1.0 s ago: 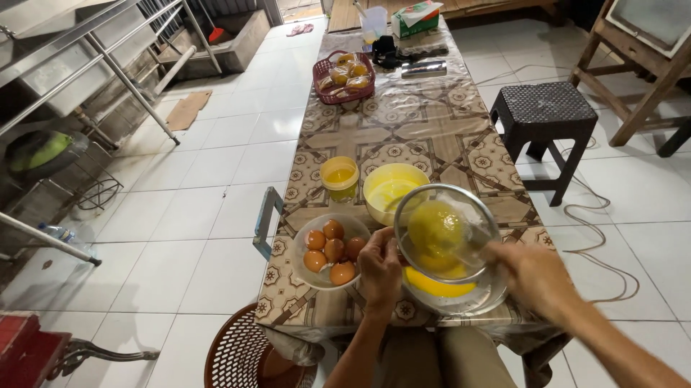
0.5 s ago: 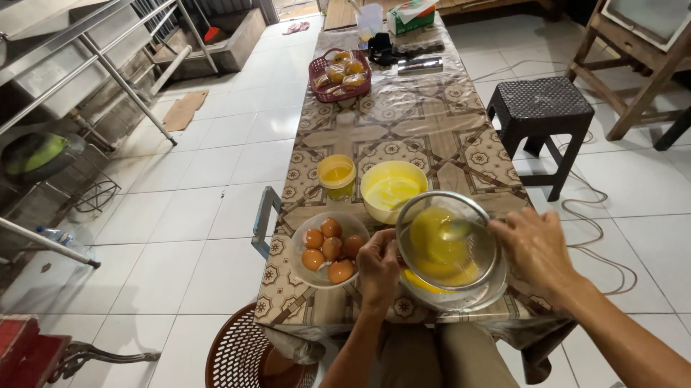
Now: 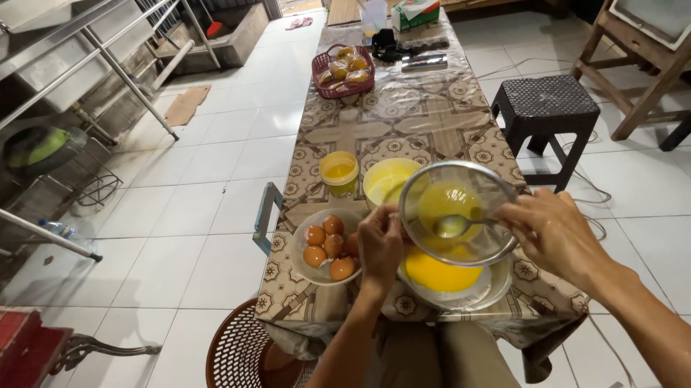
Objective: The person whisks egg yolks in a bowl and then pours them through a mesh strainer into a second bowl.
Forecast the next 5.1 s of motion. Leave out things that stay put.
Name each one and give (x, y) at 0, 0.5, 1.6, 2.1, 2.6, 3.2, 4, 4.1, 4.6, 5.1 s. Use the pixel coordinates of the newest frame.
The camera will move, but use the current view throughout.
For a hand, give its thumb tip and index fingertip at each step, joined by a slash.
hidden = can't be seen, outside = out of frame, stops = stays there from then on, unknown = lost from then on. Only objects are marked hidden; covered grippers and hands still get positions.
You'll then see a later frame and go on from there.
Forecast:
metal mesh strainer: (459, 213) (450, 218) (450, 221) (449, 214) (451, 214) (454, 228) (395, 179) stops
metal spoon: (471, 223) (489, 203) (481, 214) (477, 216) (481, 229) (476, 242) (418, 182) stops
left hand: (398, 215)/(409, 212) (394, 219)/(405, 216) (395, 226)/(407, 217) (392, 222)/(404, 214) (396, 220)/(406, 215) (400, 227)/(408, 224) (366, 187)/(350, 182) (363, 190)/(351, 181) (404, 274)/(399, 259) (401, 284)/(403, 274)
right hand: (509, 225)/(488, 209) (528, 209)/(507, 201) (505, 221)/(494, 212) (502, 225)/(488, 225) (507, 234)/(495, 231) (509, 239)/(492, 229) (443, 180)/(432, 161) (455, 179)/(449, 158) (503, 220)/(497, 205) (458, 213)/(453, 213)

